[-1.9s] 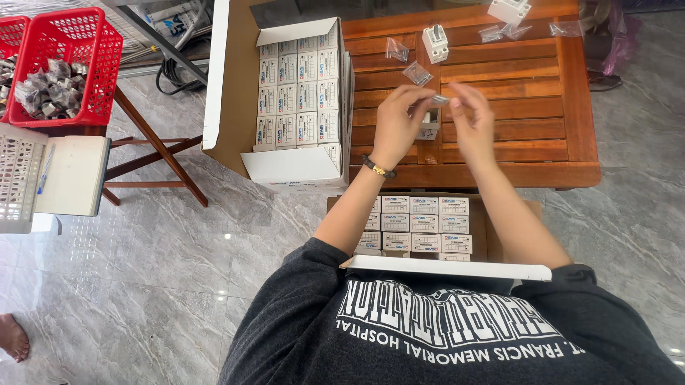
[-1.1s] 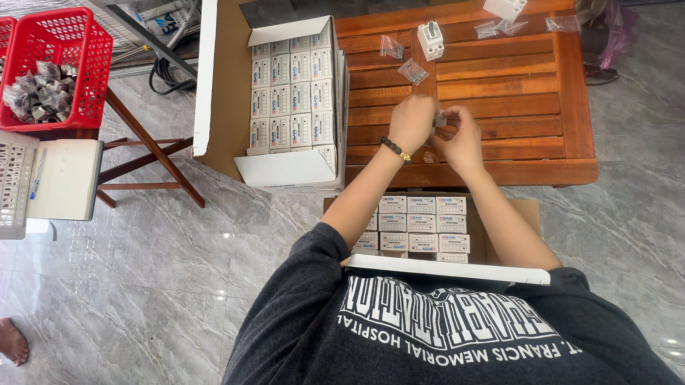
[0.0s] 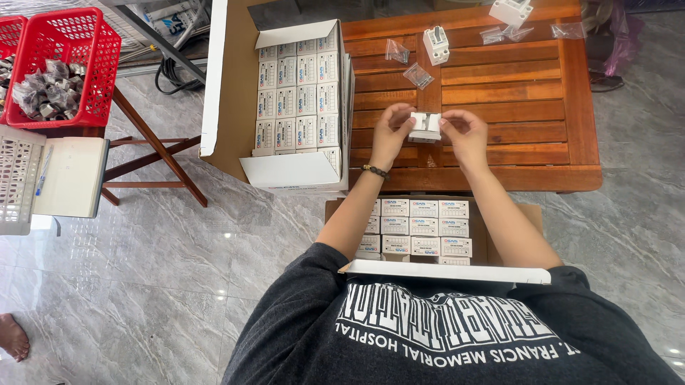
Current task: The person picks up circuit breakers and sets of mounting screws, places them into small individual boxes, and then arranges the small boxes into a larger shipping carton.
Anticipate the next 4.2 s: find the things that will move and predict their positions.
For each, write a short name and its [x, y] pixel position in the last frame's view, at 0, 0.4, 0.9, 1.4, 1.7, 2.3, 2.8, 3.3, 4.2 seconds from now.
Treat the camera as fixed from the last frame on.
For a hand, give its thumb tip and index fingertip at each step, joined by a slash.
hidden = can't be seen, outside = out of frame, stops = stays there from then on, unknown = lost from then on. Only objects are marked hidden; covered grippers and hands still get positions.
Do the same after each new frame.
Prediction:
small white product box: [425, 126] [424, 128] [424, 132] [424, 134] [423, 136] [424, 137] [425, 139] [420, 159] [419, 263]
left hand: [416, 118]/[410, 103] [404, 141]/[416, 112] [412, 125]/[415, 117] [411, 125]/[415, 124] [412, 125]/[415, 125] [412, 124]/[414, 117] [423, 154]/[427, 127] [408, 180]/[401, 153] [405, 280]/[414, 257]
right hand: [440, 119]/[444, 112] [438, 142]/[433, 116] [432, 129]/[437, 116] [430, 126]/[431, 120] [431, 127]/[432, 123] [430, 126]/[433, 124] [428, 128]/[429, 125] [421, 238]/[414, 218] [438, 352]/[400, 338]

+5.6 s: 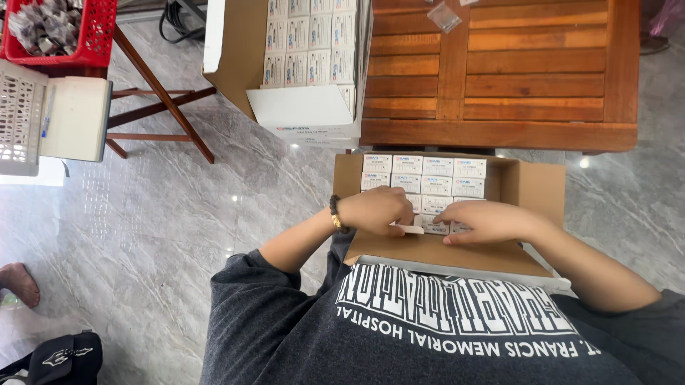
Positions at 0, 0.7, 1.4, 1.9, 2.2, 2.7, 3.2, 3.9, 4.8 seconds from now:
small white product box: [408, 225] [472, 39] [461, 51] [467, 43] stops
bunch of empty clear plastic bags: outside outside outside outside outside outside outside [661, 3] hidden
left hand: [402, 233]/[402, 226] [476, 72]/[481, 66] [457, 102]/[463, 95] [463, 101]/[469, 92] [460, 96]/[467, 92] stops
right hand: [442, 242]/[444, 228] [483, 85]/[516, 23] [457, 130]/[468, 84] [543, 39]/[544, 25] outside outside outside [647, 5]/outside outside

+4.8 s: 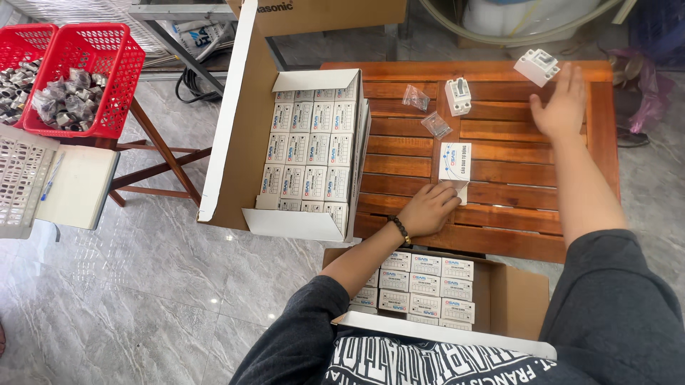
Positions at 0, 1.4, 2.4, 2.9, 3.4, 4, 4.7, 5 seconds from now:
white circuit breaker: [537, 66] [509, 128] [448, 194] [455, 197] [465, 195] [460, 197] [473, 189] [470, 188]
left hand: [448, 207]/[457, 203] [464, 201]/[469, 182] [467, 204]/[445, 185] [449, 198]/[449, 186] [442, 197]/[462, 185] [455, 198]/[468, 183] [476, 215]/[462, 180] [476, 211]/[466, 179]
right hand: [533, 94]/[569, 63] [509, 154]/[557, 116] [445, 213]/[459, 187] [450, 213]/[463, 189] [453, 208]/[460, 180] [478, 194]/[468, 178] [520, 195]/[501, 183] [502, 192]/[488, 182]

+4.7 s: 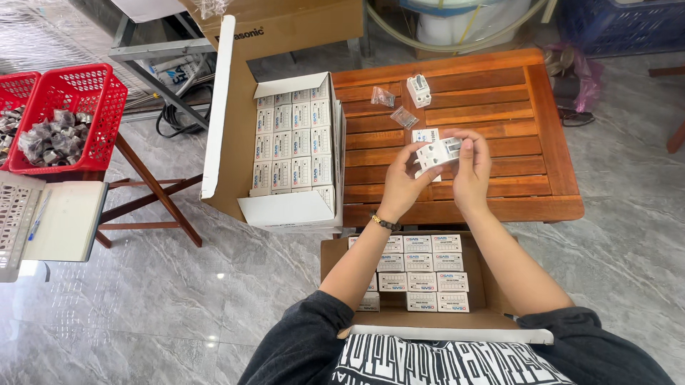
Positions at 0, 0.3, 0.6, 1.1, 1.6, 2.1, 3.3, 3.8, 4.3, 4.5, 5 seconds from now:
left hand: [442, 170]/[427, 145] [441, 165]/[428, 140] [439, 166]/[429, 139] [434, 167]/[421, 143] [432, 163]/[413, 134] [436, 166]/[417, 139] [440, 169]/[425, 144] [435, 166]/[417, 138] [438, 164]/[422, 152] [441, 167]/[426, 155] [435, 167]/[418, 156]
right hand: [472, 140]/[457, 136] [458, 142]/[446, 137] [458, 145]/[450, 140] [429, 163]/[450, 144] [451, 150]/[459, 141] [460, 146]/[451, 144] [451, 154]/[449, 146] [458, 148]/[452, 145] [434, 168]/[446, 156] [429, 170]/[443, 153] [429, 176]/[447, 160]

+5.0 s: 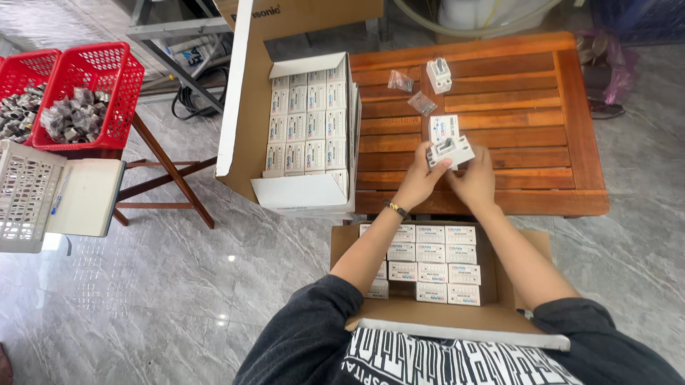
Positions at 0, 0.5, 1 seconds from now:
small white product box: [443, 127] [442, 126] [445, 150]
white circuit breaker: [449, 152] [441, 149] [430, 126]
left hand: [451, 157]/[434, 144] [441, 153]/[426, 144] [425, 135]/[413, 127]
right hand: [444, 166]/[464, 150] [456, 156]/[459, 155] [463, 150]/[467, 148]

